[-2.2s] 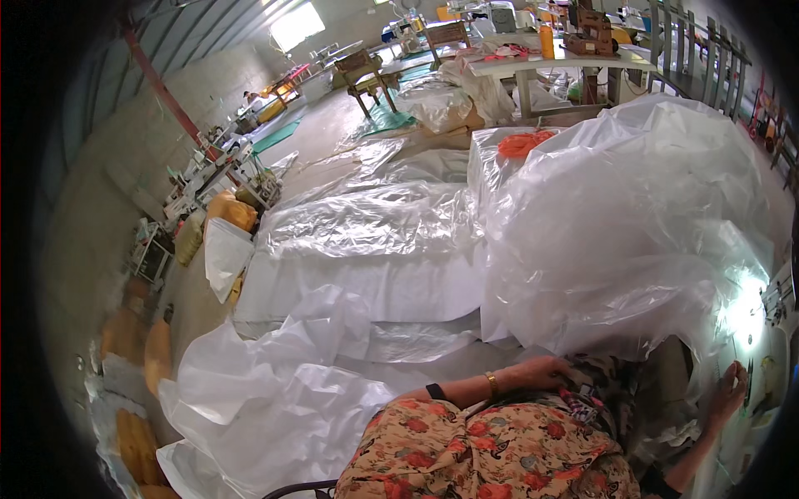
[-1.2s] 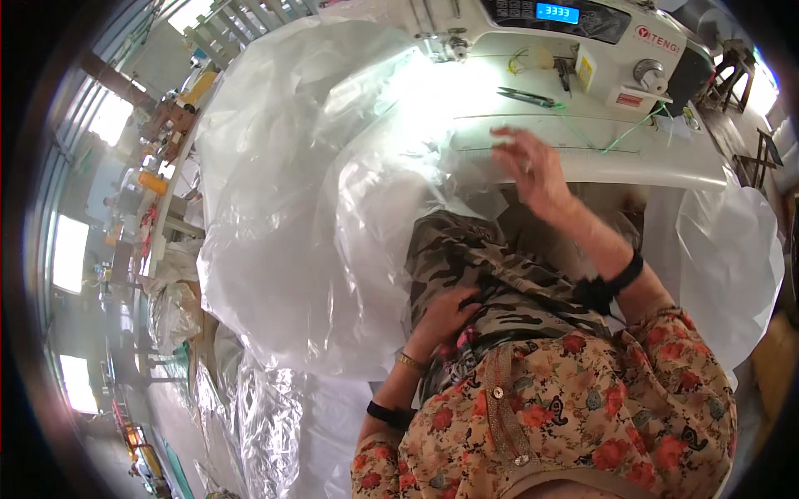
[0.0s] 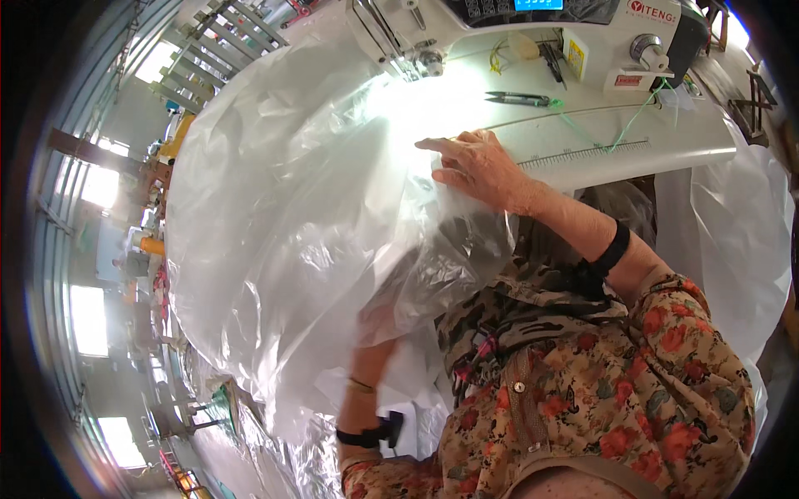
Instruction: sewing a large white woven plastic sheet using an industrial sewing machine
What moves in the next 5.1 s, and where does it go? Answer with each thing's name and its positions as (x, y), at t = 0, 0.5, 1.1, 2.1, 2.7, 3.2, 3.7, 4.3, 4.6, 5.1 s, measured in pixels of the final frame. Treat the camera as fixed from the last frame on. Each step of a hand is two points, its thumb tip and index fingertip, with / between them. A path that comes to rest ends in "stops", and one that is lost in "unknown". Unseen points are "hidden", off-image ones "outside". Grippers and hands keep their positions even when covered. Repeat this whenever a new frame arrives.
large translucent white plastic sheet: (312, 225) (299, 224) (300, 236) (307, 239) (304, 228) (304, 229) (307, 244) (309, 250) stops
left hand: (411, 311)/(409, 300) (397, 170)/(399, 155) (408, 223)/(399, 201) (466, 265)/(465, 256) (479, 261)/(479, 254) (467, 261)/(470, 236) (432, 308)/(426, 293) (442, 244)/(465, 221) (466, 225)/(471, 217) (482, 244)/(489, 239)
right hand: (439, 177)/(427, 151) (454, 174)/(464, 167) (458, 186)/(445, 171) (471, 238)/(467, 244) (475, 233)/(474, 246) (472, 218)/(474, 240) (471, 226)/(477, 247) (486, 242)/(500, 244) (497, 249)/(499, 245) (468, 213)/(484, 233)

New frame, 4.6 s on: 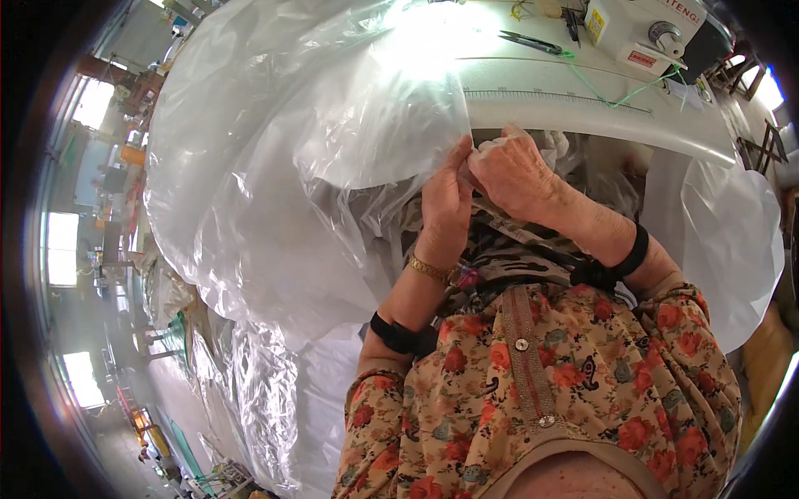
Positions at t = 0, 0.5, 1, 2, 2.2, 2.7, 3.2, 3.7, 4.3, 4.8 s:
large translucent white plastic sheet: (287, 168) (286, 160) (289, 145) (290, 99) (281, 93) (278, 96) (274, 98) (269, 97) (271, 100) (270, 112)
left hand: (458, 143)/(465, 139) (472, 163)/(480, 161) (465, 168)/(471, 143) (438, 134)/(444, 132) (434, 94)/(437, 91) (432, 54)/(427, 57) (435, 42)/(423, 55) (431, 51)/(426, 52) (432, 57)/(423, 54) (437, 53)/(423, 50)
right hand: (485, 176)/(488, 173) (463, 132)/(475, 157) (460, 130)/(455, 144) (443, 70)/(454, 60) (443, 70)/(452, 60) (450, 58)/(448, 53) (444, 53)/(446, 53) (446, 52)/(449, 53) (444, 46)/(444, 49) (451, 54)/(453, 45)

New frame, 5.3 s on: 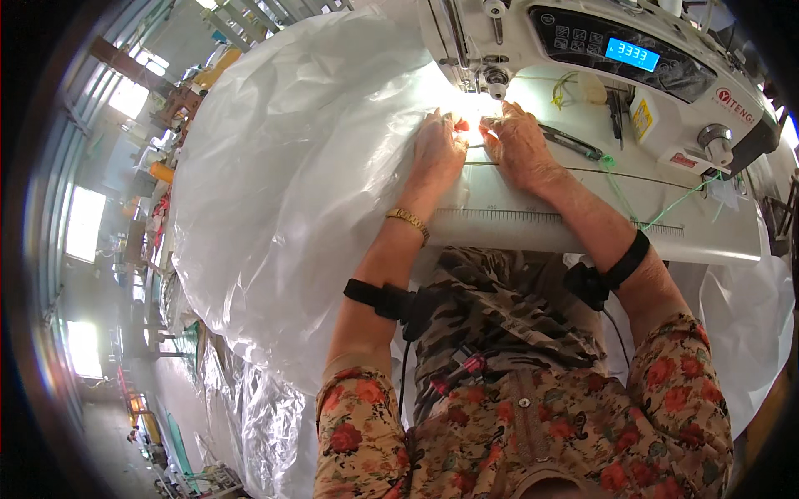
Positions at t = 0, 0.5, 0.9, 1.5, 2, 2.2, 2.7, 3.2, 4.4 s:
large translucent white plastic sheet: (300, 187) (302, 182) (297, 186) (298, 193) (303, 203) (302, 207) (318, 189) (318, 192) (316, 258)
left hand: (462, 137)/(459, 130) (462, 150)/(462, 143) (459, 143)/(453, 137) (461, 137)/(458, 143) (462, 134)/(461, 140) (468, 134)/(470, 134) (272, 156)/(233, 137) (286, 175)/(282, 176) (357, 231)/(334, 204)
right hand: (488, 136)/(485, 126) (493, 144)/(489, 141) (486, 138)/(497, 138) (503, 138)/(502, 137) (501, 138)/(506, 139) (503, 141)/(504, 133) (510, 148)/(503, 134) (505, 145)/(500, 131) (435, 308)/(434, 268)

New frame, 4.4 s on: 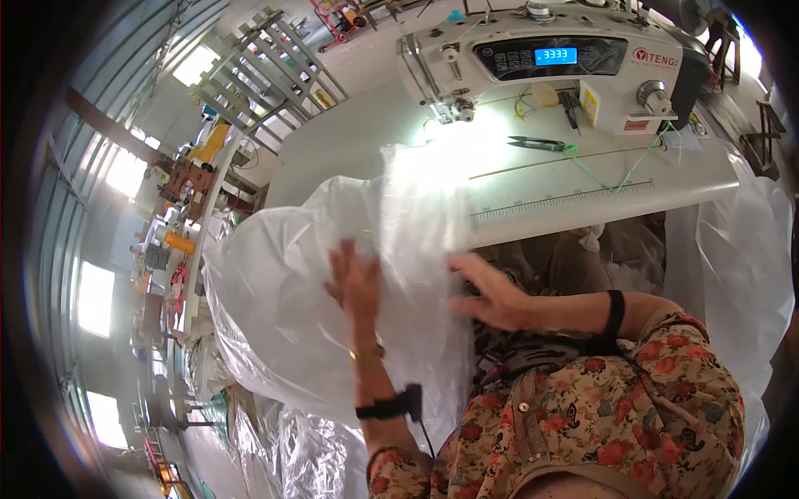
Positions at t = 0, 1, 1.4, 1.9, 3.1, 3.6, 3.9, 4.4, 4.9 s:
large translucent white plastic sheet: (343, 287) (356, 273) (359, 269) (376, 288) (365, 303) (350, 300) (349, 310) (363, 318) (363, 306)
left hand: (376, 263)/(351, 242) (289, 247)/(278, 236) unknown
right hand: (455, 308)/(448, 275) (442, 290)/(444, 303) (443, 314)/(436, 311) (479, 309)/(474, 307) (479, 365)/(474, 353) (461, 351)/(454, 344) (476, 213)/(466, 213) (466, 180)/(464, 176) (456, 170)/(455, 161)

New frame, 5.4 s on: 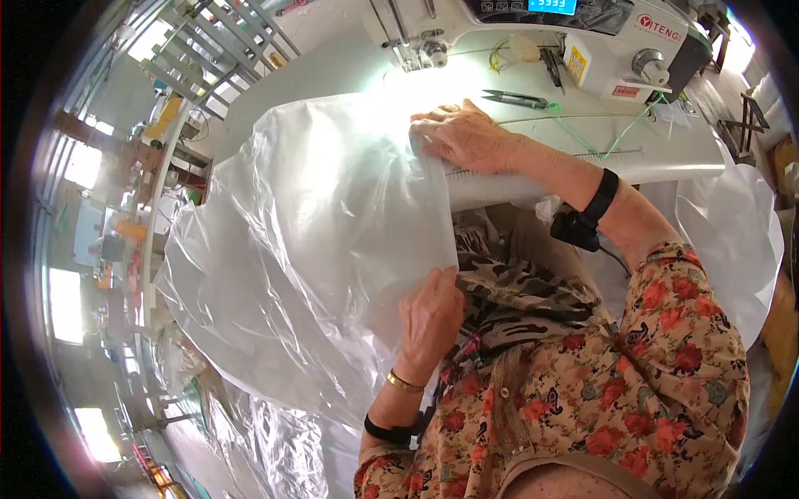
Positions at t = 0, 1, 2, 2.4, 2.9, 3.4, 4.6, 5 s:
large translucent white plastic sheet: (325, 243) (298, 243) (324, 240) (319, 238) (319, 231) (320, 235) (330, 248) (326, 266)
left hand: (451, 286)/(455, 270) (388, 190)/(365, 169) (333, 172)/(311, 153) (334, 173)/(312, 152) (337, 171)/(314, 152) (337, 175)/(313, 156) (377, 212)/(355, 189) (439, 304)/(433, 300)
right hand: (429, 149)/(417, 131) (435, 139)/(406, 107) (434, 249)/(427, 256) (416, 255)/(414, 259) (411, 258)/(404, 258) (420, 222)/(400, 234) (463, 301)/(454, 300) (466, 314)/(479, 309)

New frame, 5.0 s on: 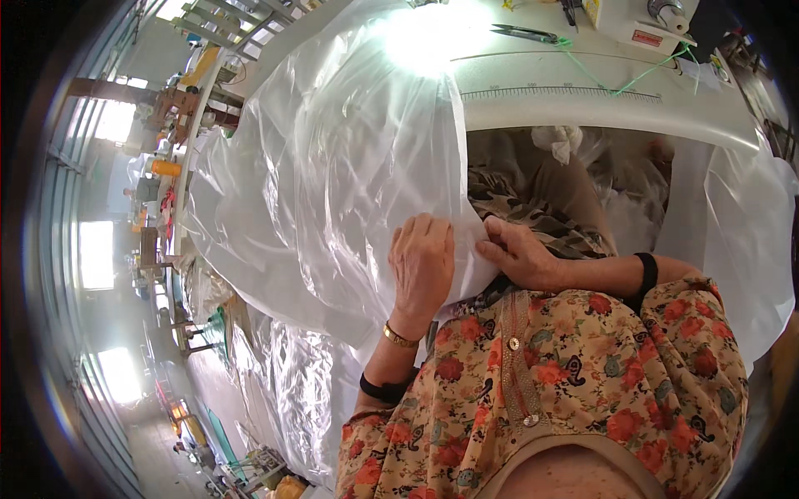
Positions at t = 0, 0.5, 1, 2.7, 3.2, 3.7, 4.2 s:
large translucent white plastic sheet: (337, 181) (338, 187) (335, 193) (351, 217) (342, 188) (332, 173) (330, 211)
left hand: (448, 230)/(443, 225) (447, 240)/(443, 239) (451, 251)/(443, 239) (461, 264)/(465, 262) (414, 268)/(412, 270) (442, 279)/(443, 270) (448, 283)/(447, 265)
right hand: (477, 246)/(492, 243) (477, 263)/(490, 260) (480, 267)/(492, 261) (479, 284)/(486, 276) (469, 229)/(462, 223) (433, 256)/(416, 249) (457, 113)/(450, 97)

